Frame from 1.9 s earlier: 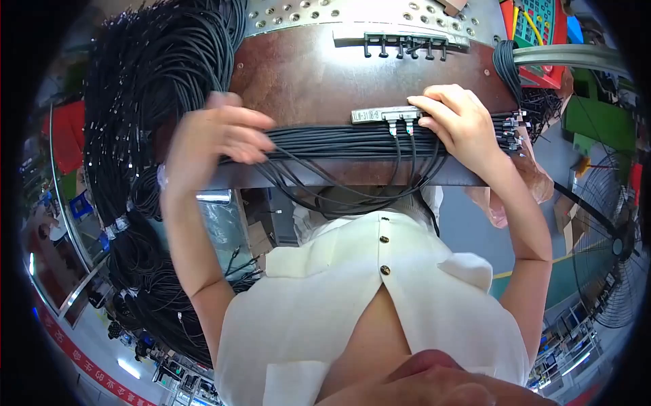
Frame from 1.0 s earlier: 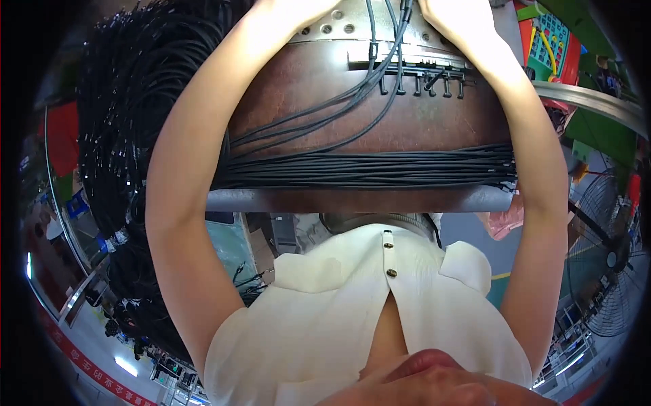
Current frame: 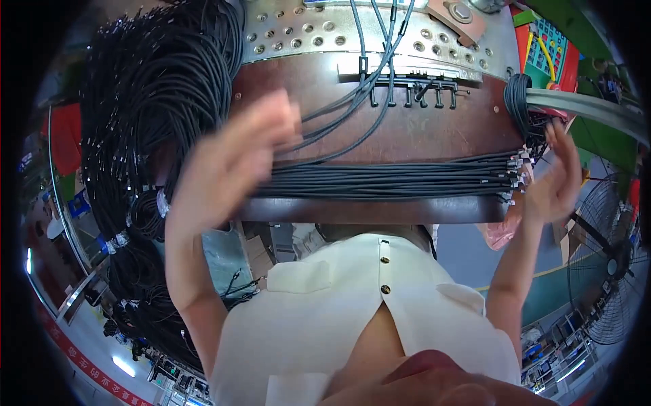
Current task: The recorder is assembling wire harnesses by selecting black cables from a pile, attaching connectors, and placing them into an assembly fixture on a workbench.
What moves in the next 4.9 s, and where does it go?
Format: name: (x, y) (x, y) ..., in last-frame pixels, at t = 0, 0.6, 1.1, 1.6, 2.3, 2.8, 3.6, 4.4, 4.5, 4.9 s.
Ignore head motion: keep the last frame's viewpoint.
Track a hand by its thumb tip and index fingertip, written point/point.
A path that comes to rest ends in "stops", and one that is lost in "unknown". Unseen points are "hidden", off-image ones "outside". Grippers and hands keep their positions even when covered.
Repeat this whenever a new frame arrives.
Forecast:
slotted metal fixture bar: (411, 70) (411, 70) (411, 70) (400, 68) (396, 44) (449, 106) (402, 150) (402, 147) (401, 155) (402, 145)
set of four black cables: hidden hidden hidden hidden hidden (477, 182) (388, 231) (367, 250) (372, 254) (375, 252)
left hand: (279, 164)/(278, 133) (270, 199)/(265, 191) (272, 196)/(267, 191) (432, 230)/(442, 175) (296, 165)/(294, 158) (523, 186)/(509, 193) (405, 171)/(424, 186) (367, 178)/(402, 196) (377, 181)/(412, 202) (364, 178)/(405, 196)
right hand: (544, 140)/(556, 120) (461, 199)/(462, 190) (463, 197)/(466, 188) (428, 89)/(432, 76) (413, 45)/(406, 25) (516, 262)/(499, 247) (433, 163)/(433, 147) (404, 151)/(391, 139) (405, 153)/(398, 142) (419, 143)/(415, 134)

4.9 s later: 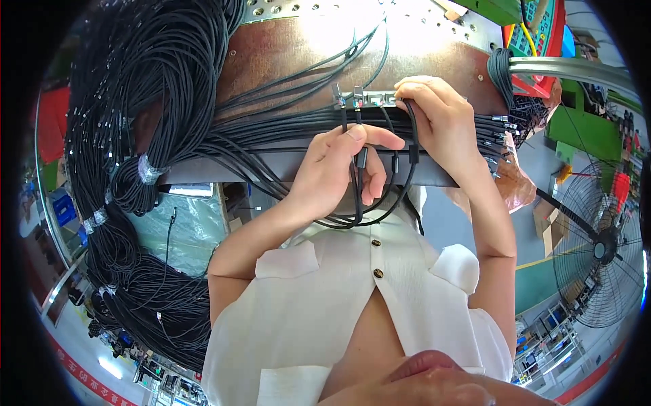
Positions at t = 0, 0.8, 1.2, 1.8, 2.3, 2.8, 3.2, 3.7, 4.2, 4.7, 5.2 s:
slotted metal fixture bar: hidden hidden hidden hidden hidden hidden outside (380, 18) (388, 34) stops
slotted metal fixture bar: (393, 98) (394, 104) (397, 103) (407, 104) (399, 101) (402, 101) (402, 101) (402, 101) (380, 58) hidden hidden
black plastic runner: hidden hidden hidden hidden hidden hidden hidden (383, 28) (391, 50) stops
set of four black cables: (310, 81) (310, 81) (310, 81) (310, 81) (310, 81) (369, 50) (350, 54) (198, 59) hidden hidden hidden
set of four black cables: (364, 211) (366, 215) (375, 213) (366, 222) (375, 211) (374, 207) (374, 207) (374, 207) (382, 193) (331, 77) (338, 83)
left hand: (358, 120)/(396, 146) (380, 129)/(407, 161) (381, 127)/(402, 122) (426, 170)/(430, 213) (348, 36)/(361, 49) outside outside (96, 79)/(125, 74) (411, 132)/(413, 158) outside outside
right hand: (408, 102)/(405, 92) (404, 114)/(402, 101) (431, 111)/(429, 105) (436, 127)/(441, 114) (446, 119)/(446, 108) (451, 72)/(444, 51) outside (410, 29)/(412, 10) (408, 67)/(406, 50) outside outside

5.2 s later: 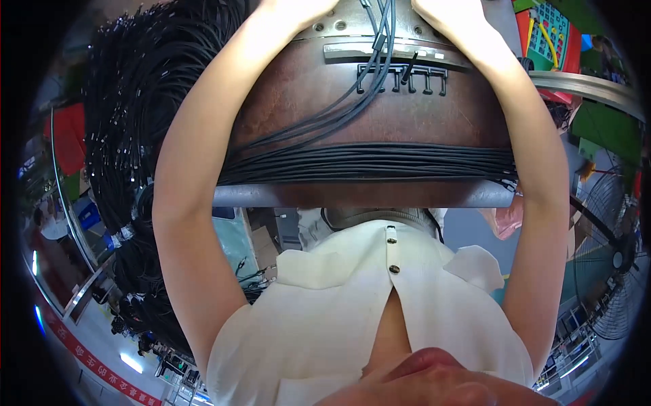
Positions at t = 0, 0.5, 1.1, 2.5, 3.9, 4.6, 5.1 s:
slotted metal fixture bar: (399, 52) (399, 52) (399, 52) (399, 52) (426, 77) (425, 143) (425, 149)
set of four black cables: hidden hidden hidden hidden (468, 193) (382, 219) (381, 227)
left hand: outside outside (292, 215)/(304, 194) (400, 231)/(416, 193) (496, 203)/(492, 213) (412, 154)/(426, 166) (410, 173)/(418, 190)
right hand: outside outside (552, 175)/(564, 160) (450, 131)/(456, 109) (453, 75)/(449, 62) (442, 130)/(444, 106) (428, 168)/(424, 155)

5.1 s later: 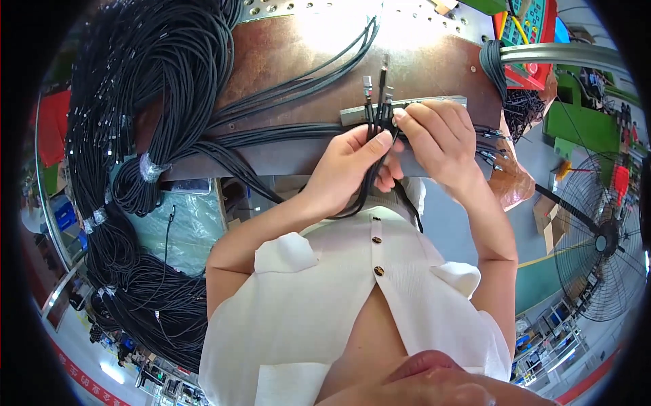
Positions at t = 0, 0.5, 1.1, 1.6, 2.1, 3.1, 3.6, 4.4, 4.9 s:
set of four black cables: (303, 83) (303, 83) (303, 83) (303, 83) (303, 83) (303, 83) (303, 83) (325, 85) (353, 49)
set of four black cables: (361, 193) (357, 199) (358, 204) (360, 212) (368, 209) (373, 215) (379, 211) (373, 209) (373, 209)
left hand: (390, 137)/(398, 155) (372, 151)/(377, 147) (360, 133)/(385, 146) (363, 144)/(385, 145) (385, 145)/(395, 167) (421, 152)/(418, 186) (432, 145)/(433, 183) outside outside
right hand: (407, 134)/(404, 118) (410, 118)/(404, 104) (395, 115)/(393, 106) (412, 127)/(403, 109) (408, 128)/(398, 113) (425, 118)/(429, 111) (442, 128)/(436, 109) (454, 77)/(447, 68) outside

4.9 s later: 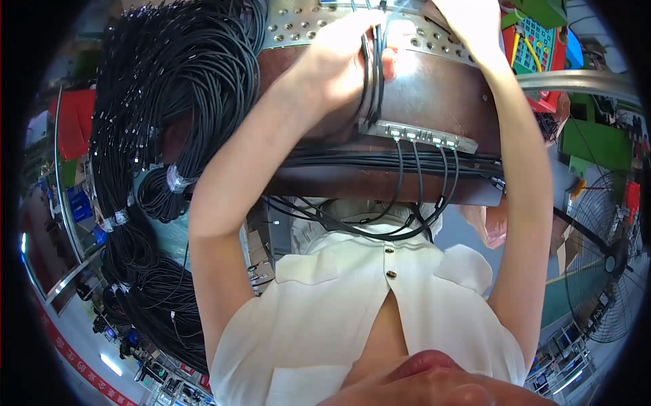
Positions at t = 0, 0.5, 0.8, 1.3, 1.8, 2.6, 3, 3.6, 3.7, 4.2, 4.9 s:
slotted metal fixture bar: (420, 135) (420, 135) (409, 127) hidden hidden hidden hidden hidden hidden hidden hidden
slotted metal fixture bar: (371, 3) (400, 54) (405, 73) stops
black plastic runner: hidden (399, 70) (405, 87) (405, 87) (405, 87) (405, 87) (405, 87) (405, 87) (405, 87) (405, 87) hidden
set of four black cables: (372, 76) (215, 77) hidden hidden hidden hidden hidden hidden hidden hidden hidden
set of four black cables: (387, 225) (387, 225) (388, 231) (344, 113) (344, 125) stops
left hand: (384, 11)/(412, 27) (126, 83)/(168, 75) (395, 151)/(403, 155) outside outside (330, 15)/outside (284, 206)/(280, 198) (280, 183)/(276, 165) (280, 181)/(276, 164) (379, 192)/(394, 164) (427, 157)/(405, 164)
right hand: outside (419, 77)/(427, 53) (423, 135)/(420, 118) outside outside (446, 15)/(450, 6) (466, 208)/(470, 200) (457, 193)/(458, 187) (457, 192)/(459, 185) (443, 111)/(456, 93) (482, 201)/(492, 188)

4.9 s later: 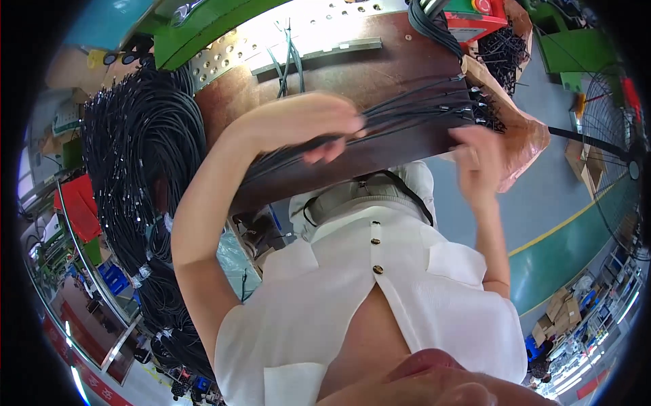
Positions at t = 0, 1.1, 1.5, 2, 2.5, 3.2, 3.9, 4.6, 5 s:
slotted metal fixture bar: (317, 53) (317, 53) (302, 45) (348, 87) (342, 88) (351, 88) stops
set of four black cables: (315, 144) (211, 219) (330, 204) (334, 184) (330, 196) (312, 172) (306, 173) (300, 176) (314, 190)
single black cable: hidden (386, 131) (356, 139) (356, 139) (356, 139) (356, 139) (356, 139) (358, 140) (376, 136)
left hand: (361, 125)/(348, 141) (121, 138)/(160, 75) (318, 125)/(349, 118) (333, 133)/(363, 135) (316, 126)/(346, 127) (335, 158)/(324, 159) (322, 153)/(326, 159) (319, 164)/(326, 178) (331, 186)/(344, 197)
right hand: (456, 147)/(459, 128) (460, 48)/(453, 67) (319, 52)/(320, 34) (360, 75)/(350, 63) (345, 95)/(333, 87) (352, 98)/(352, 97) (351, 84)/(334, 66) (387, 107)/(385, 99) (413, 65)/(400, 54)

